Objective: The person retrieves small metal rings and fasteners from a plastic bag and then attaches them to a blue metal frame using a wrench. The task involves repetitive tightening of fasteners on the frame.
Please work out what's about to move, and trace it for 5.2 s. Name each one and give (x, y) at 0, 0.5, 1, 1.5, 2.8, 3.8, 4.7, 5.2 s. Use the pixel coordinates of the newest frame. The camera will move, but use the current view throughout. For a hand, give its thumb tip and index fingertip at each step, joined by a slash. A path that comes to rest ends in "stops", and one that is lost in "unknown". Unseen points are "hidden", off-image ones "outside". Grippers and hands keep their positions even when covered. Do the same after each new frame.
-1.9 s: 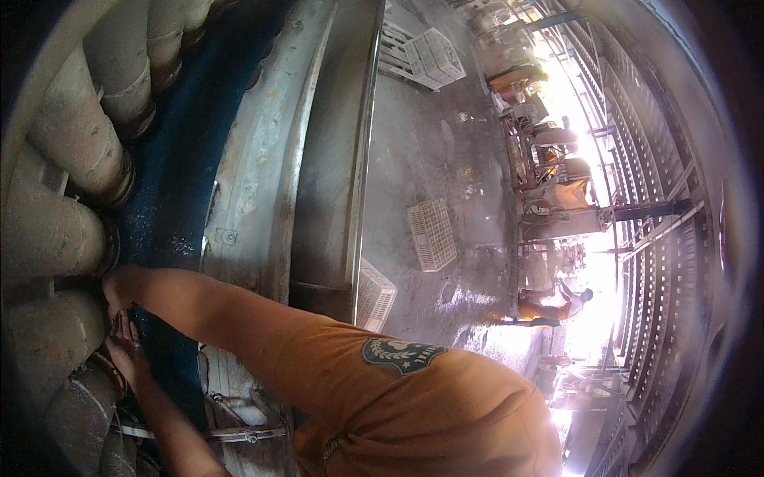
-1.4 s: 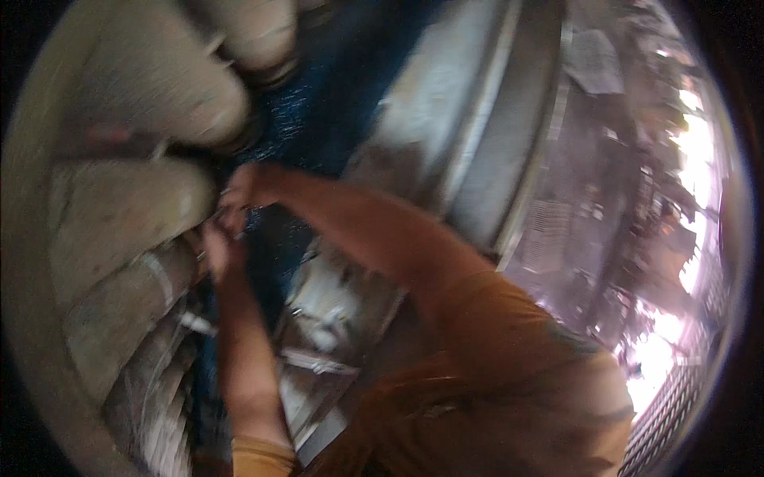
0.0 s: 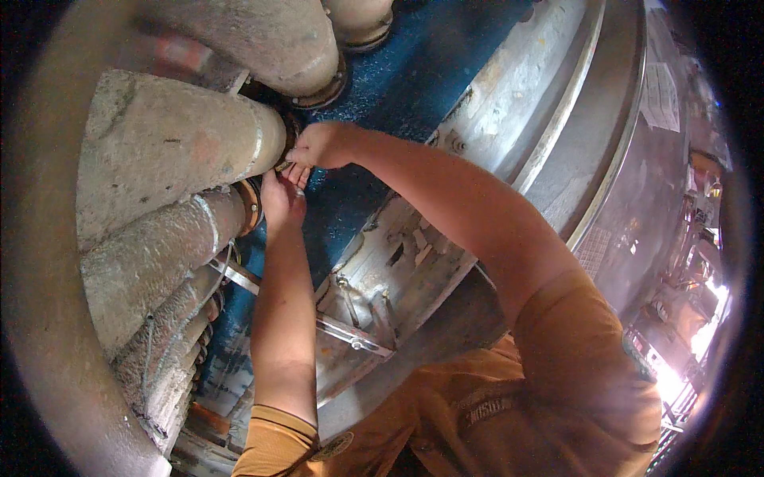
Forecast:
right hand: (291, 158)/(301, 164) (292, 167)/(289, 175) (289, 155)/(298, 168) (295, 161)/(294, 176) (284, 159)/(291, 176) (287, 161)/(293, 172) (290, 160)/(302, 164) (305, 166)/(299, 177)

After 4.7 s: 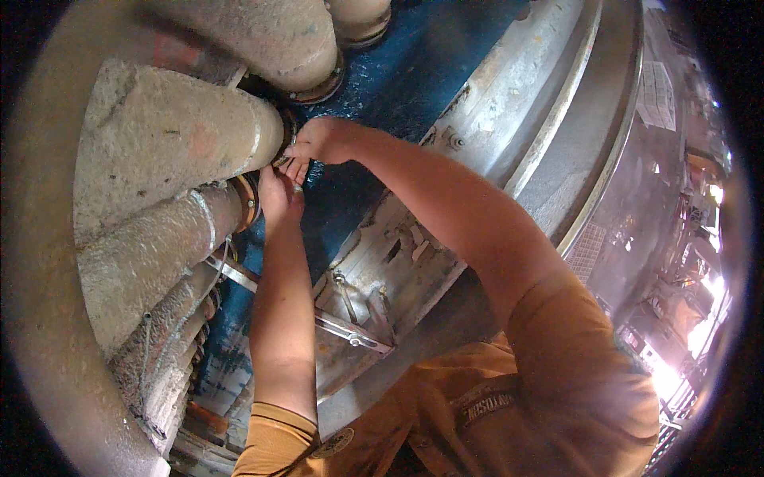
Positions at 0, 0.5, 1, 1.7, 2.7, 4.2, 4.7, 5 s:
right hand: (288, 155)/(299, 160) (302, 161)/(296, 173) (289, 156)/(297, 161) (290, 154)/(297, 168) (287, 149)/(299, 162) (295, 154)/(297, 171) (292, 168)/(285, 175) (298, 155)/(295, 170)

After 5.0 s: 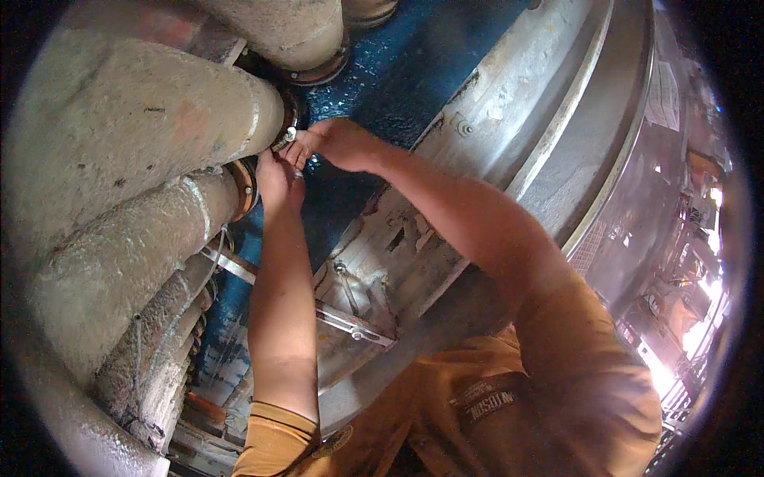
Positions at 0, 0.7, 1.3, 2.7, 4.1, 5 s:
right hand: (300, 139)/(296, 155) (300, 149)/(297, 159) (293, 150)/(288, 158) (293, 136)/(304, 148) (292, 154)/(287, 158) (298, 148)/(292, 159)

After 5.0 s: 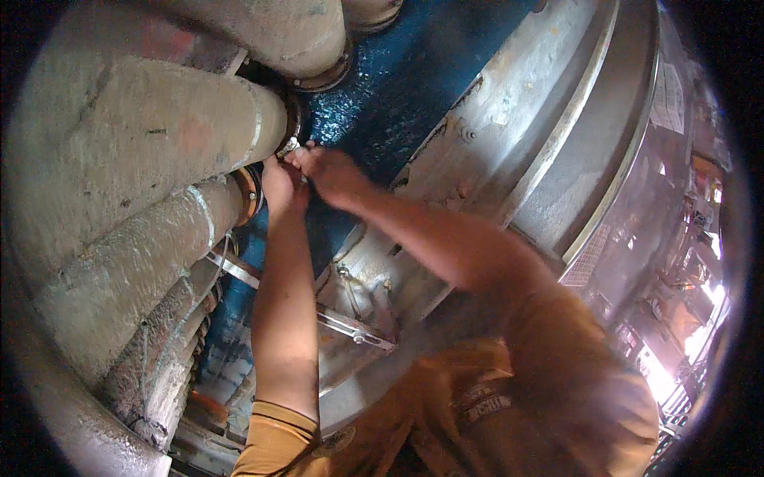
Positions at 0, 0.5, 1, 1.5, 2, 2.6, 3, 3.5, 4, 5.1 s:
small silver wrench: (292, 145) (295, 142) (294, 146) (294, 143) (296, 145) (292, 146) (305, 131) (299, 155) (306, 136) (302, 156)
right hand: (301, 154)/(296, 164) (301, 149)/(318, 158) (298, 163)/(292, 165) (299, 146)/(319, 161) (300, 162)/(301, 162) (304, 166)/(294, 164) (308, 126)/(330, 119) (310, 165)/(307, 166) (319, 132)/(336, 131) (315, 171)/(308, 176)

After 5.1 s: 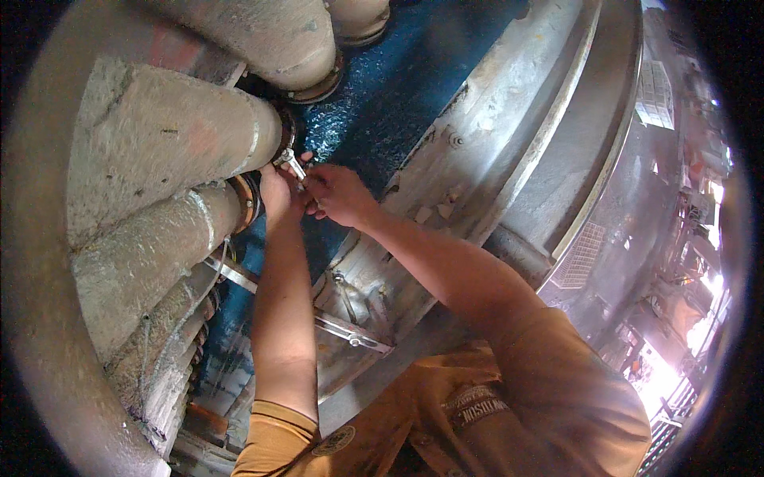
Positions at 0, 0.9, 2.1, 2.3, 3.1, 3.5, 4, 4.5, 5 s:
small silver wrench: (295, 166) (302, 146) (308, 150) (304, 165) (297, 173) (297, 173) (307, 150) (354, 151) (373, 144)
left hand: (260, 154)/(292, 148) (259, 155)/(285, 151) (259, 155)/(286, 149) (259, 155)/(285, 148) (260, 156)/(287, 148) (259, 154)/(284, 147) (258, 153)/(284, 148) (261, 153)/(288, 148) (268, 167)/(280, 163)
right hand: (307, 180)/(301, 185) (327, 145)/(318, 142) (333, 152)/(336, 155) (324, 177)/(325, 171) (315, 194)/(311, 191) (315, 192)/(310, 191) (335, 148)/(337, 158) (375, 141)/(372, 142) (269, 178)/(276, 166)

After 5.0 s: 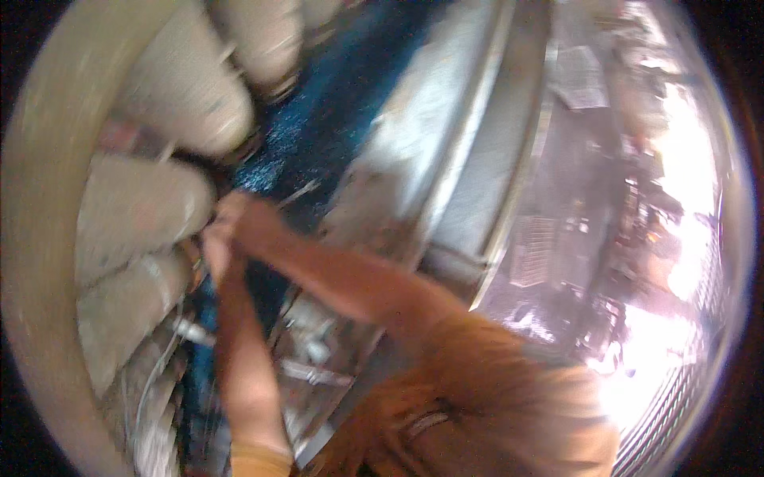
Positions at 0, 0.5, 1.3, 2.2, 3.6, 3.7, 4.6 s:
left hand: (219, 222)/(230, 218) (231, 216)/(229, 214) (220, 218)/(223, 212) (220, 218)/(228, 213) (208, 210)/(229, 202) stops
right hand: (219, 233)/(224, 221) (226, 219)/(225, 207) (225, 221)/(222, 210) (226, 222)/(227, 217) (233, 216)/(232, 208) stops

